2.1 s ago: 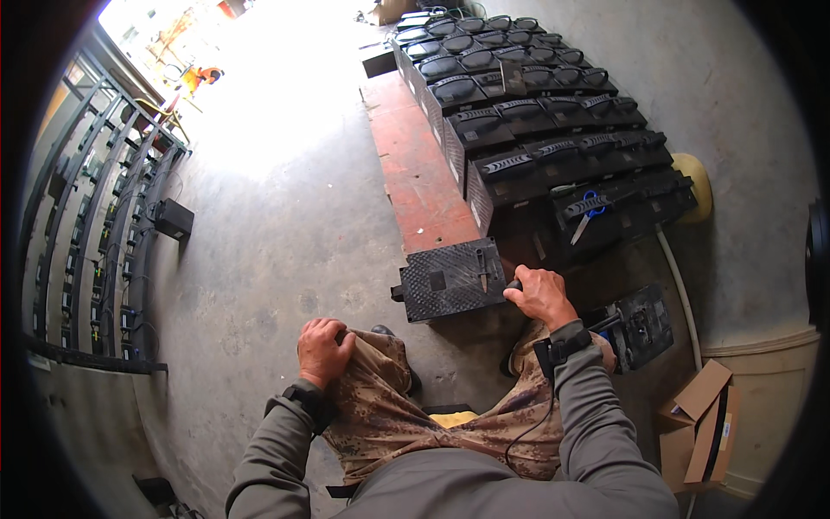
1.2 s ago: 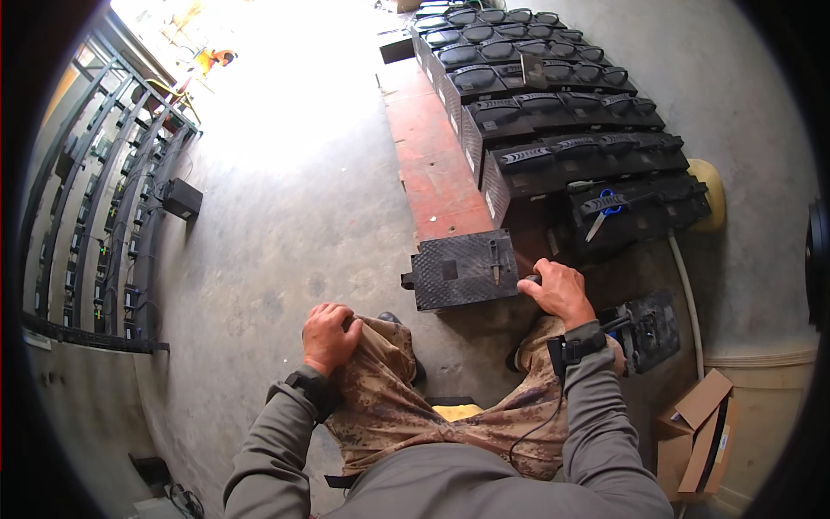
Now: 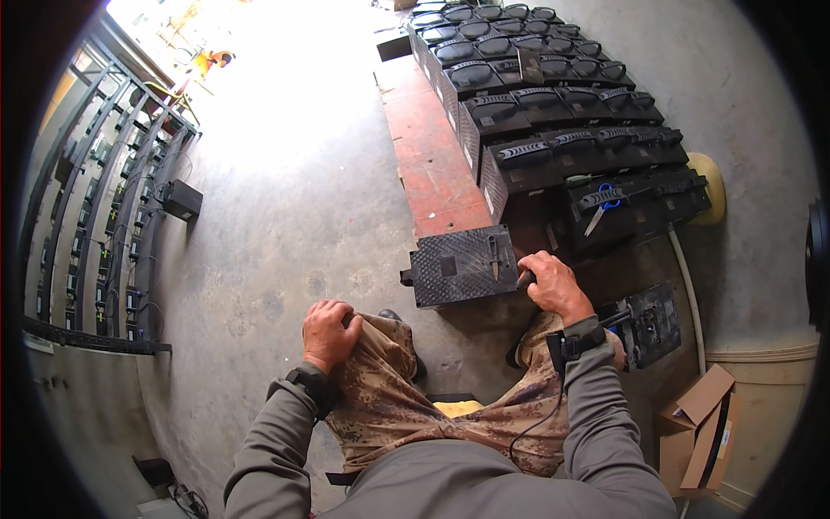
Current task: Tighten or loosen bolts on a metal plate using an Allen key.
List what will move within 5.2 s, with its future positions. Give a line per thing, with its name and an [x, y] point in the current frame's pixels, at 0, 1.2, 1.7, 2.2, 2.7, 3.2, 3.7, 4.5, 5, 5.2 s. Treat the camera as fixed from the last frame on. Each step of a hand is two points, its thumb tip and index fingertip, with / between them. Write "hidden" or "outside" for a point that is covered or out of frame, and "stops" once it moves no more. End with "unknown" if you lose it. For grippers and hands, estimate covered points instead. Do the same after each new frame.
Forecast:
black and orange screwdriver: [525, 276] [519, 254] [513, 255] [514, 251] [516, 251] [519, 265] [522, 282] [530, 277] [528, 274] [521, 276]
left hand: [357, 319]/[349, 313] [337, 316]/[334, 311] [336, 315]/[332, 311] [335, 315]/[331, 310] [339, 315]/[335, 309] [404, 333]/[400, 320] [474, 339]/[476, 321] [491, 288]/[491, 267] [484, 261]/[479, 243] [482, 262]/[477, 242]
right hand: [521, 281]/[526, 267] [513, 272]/[513, 263] [511, 276]/[509, 269] [508, 279]/[505, 268] [514, 274]/[511, 262] [510, 268]/[509, 259] [522, 287]/[524, 274] [523, 277]/[533, 277] [525, 275]/[531, 268] [512, 276]/[528, 270]

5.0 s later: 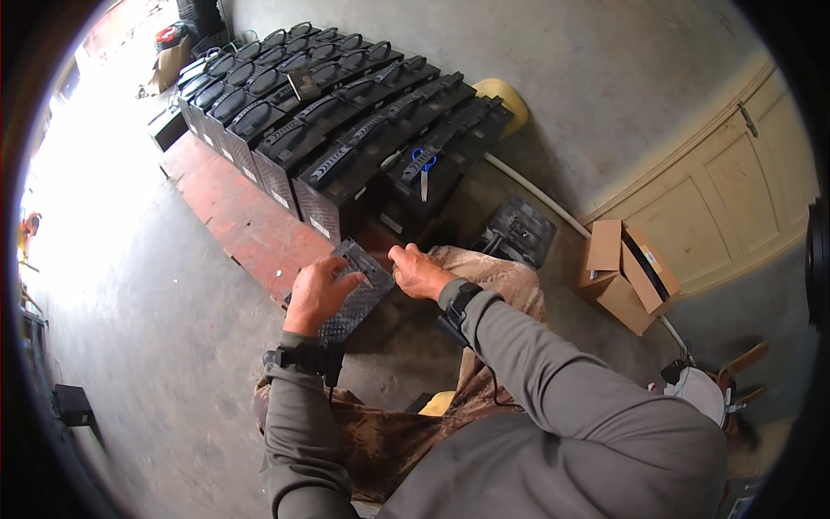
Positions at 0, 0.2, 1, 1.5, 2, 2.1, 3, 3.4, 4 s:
black and orange screwdriver: [396, 266] [391, 271] [405, 275] [410, 273] [411, 266] [409, 264] [414, 262] [406, 272] [408, 267]
left hand: [356, 279]/[340, 268] [355, 281]/[338, 268] [322, 276]/[309, 270] [330, 275]/[315, 267] [335, 272]/[321, 263] [335, 272]/[320, 264] [339, 271]/[323, 267] [333, 274]/[317, 265] [336, 267]/[321, 265]
right hand: [395, 268]/[395, 260] [384, 277]/[394, 263] [403, 271]/[402, 266] [414, 271]/[406, 261] [414, 266]/[404, 252] [410, 265]/[403, 248] [413, 269]/[406, 248] [405, 271]/[399, 261] [412, 269]/[405, 255]

